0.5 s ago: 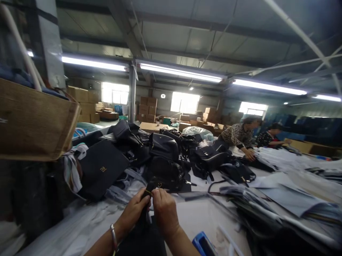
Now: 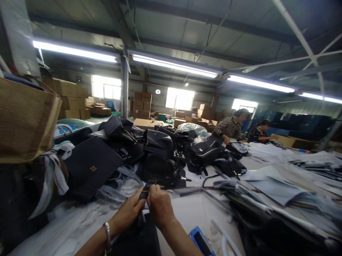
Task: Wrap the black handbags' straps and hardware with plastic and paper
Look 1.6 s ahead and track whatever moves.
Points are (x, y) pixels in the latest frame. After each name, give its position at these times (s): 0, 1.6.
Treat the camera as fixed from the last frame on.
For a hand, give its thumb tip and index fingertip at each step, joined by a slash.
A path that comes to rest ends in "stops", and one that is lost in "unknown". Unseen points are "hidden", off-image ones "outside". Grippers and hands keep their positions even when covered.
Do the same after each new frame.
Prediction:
left hand: (147, 198)/(148, 186) (145, 208)/(151, 199)
right hand: (151, 195)/(150, 194) (175, 198)/(176, 200)

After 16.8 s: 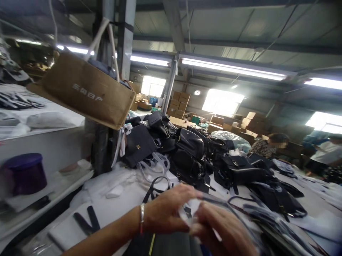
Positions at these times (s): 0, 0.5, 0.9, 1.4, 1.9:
translucent plastic strap sleeve: (191, 208) outside hidden outside hidden
left hand: (191, 229)/(196, 203) outside unknown

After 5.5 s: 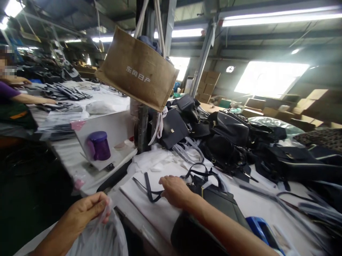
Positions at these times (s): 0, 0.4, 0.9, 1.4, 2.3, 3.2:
black handbag with straps: (211, 220) (213, 209) (213, 209) (207, 200) (200, 190) (203, 188)
translucent plastic strap sleeve: hidden (143, 211) (146, 212) (142, 206) (135, 192) (135, 193)
right hand: (164, 196)/(162, 187) (162, 197)/(161, 189) (161, 191)/(165, 190) (160, 192)/(161, 190) (165, 171)/(165, 175) (172, 175)/(173, 181)

